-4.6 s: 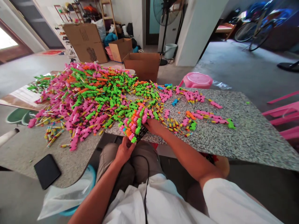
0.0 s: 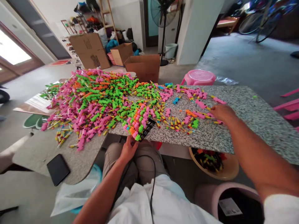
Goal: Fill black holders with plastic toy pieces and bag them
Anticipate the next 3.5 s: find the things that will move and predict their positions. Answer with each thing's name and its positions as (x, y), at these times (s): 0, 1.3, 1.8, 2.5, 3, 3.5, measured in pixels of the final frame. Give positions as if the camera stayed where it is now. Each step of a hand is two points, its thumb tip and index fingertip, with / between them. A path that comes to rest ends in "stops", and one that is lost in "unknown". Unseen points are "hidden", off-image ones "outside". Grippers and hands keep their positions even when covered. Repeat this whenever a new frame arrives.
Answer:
blue toy piece: (177, 100) (177, 100) (177, 100) (173, 102) (155, 115) (151, 115)

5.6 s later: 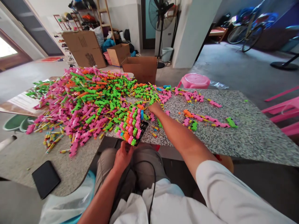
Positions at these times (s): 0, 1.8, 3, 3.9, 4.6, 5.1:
green toy piece: (152, 101) hidden (146, 122) hidden hidden hidden
green toy piece: hidden hidden hidden hidden (151, 106) (157, 114)

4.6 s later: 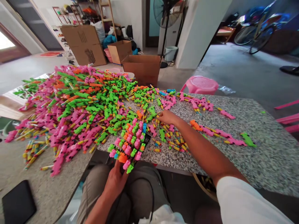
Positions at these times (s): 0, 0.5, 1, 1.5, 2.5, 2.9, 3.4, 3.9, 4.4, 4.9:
black holder with toy pieces: (130, 144) (129, 142) (130, 140) (129, 141) (133, 144) (136, 146) (136, 146) (135, 145) (134, 145) (133, 142)
green toy piece: (152, 114) (159, 125) (157, 129) (157, 129) hidden hidden hidden hidden hidden hidden
heap of green and orange toy pieces: (85, 91) (85, 91) (85, 91) (85, 91) (85, 91) (85, 91) (78, 93) (95, 101) (117, 107) (120, 110)
left hand: (128, 167)/(126, 161) (129, 166)/(125, 160) (129, 167)/(126, 160) (130, 167)/(126, 160) (127, 170)/(127, 166) (127, 174)/(128, 165) unknown
right hand: (158, 119)/(162, 121) (163, 134)/(165, 136) (171, 129)/(172, 131) (197, 124)/(201, 125) (140, 115)/(143, 116) (121, 100)/(123, 100) (73, 94)/(75, 81) (100, 102)/(104, 99) (135, 104)/(135, 103) (136, 112)/(136, 111)

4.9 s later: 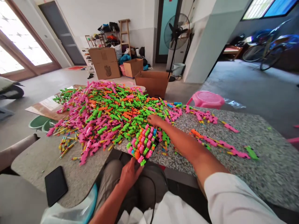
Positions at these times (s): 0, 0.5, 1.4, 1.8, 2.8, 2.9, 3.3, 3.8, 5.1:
black holder with toy pieces: (144, 144) (143, 143) (143, 143) (142, 142) (137, 144) stops
orange toy piece: hidden (165, 128) (158, 139) (154, 141) (148, 143) stops
green toy piece: hidden hidden hidden (161, 136) (164, 135) (159, 136) (154, 135) (160, 131) (153, 135)
left hand: (142, 166)/(138, 163) (142, 166)/(138, 161) (142, 166)/(138, 161) (142, 166)/(138, 161) (136, 166)/(132, 161) stops
right hand: (148, 120)/(147, 119) (167, 136)/(167, 132) (157, 145)/(155, 144) (155, 146)/(155, 145) (159, 142)/(158, 144) (156, 142)/(155, 142) stops

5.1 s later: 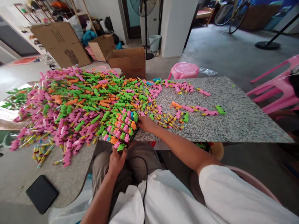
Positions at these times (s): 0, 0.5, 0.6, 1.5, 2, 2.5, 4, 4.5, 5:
pink toy piece: hidden hidden hidden hidden hidden (153, 108) (146, 118) (140, 118) (141, 117)
right hand: (138, 123)/(138, 123) (137, 123)/(137, 123) (138, 123)/(139, 124) (149, 101)/(152, 98) (155, 103)/(151, 99) (154, 104)/(153, 103) (143, 124)/(143, 126) (139, 124)/(141, 123) (139, 124)/(138, 123)

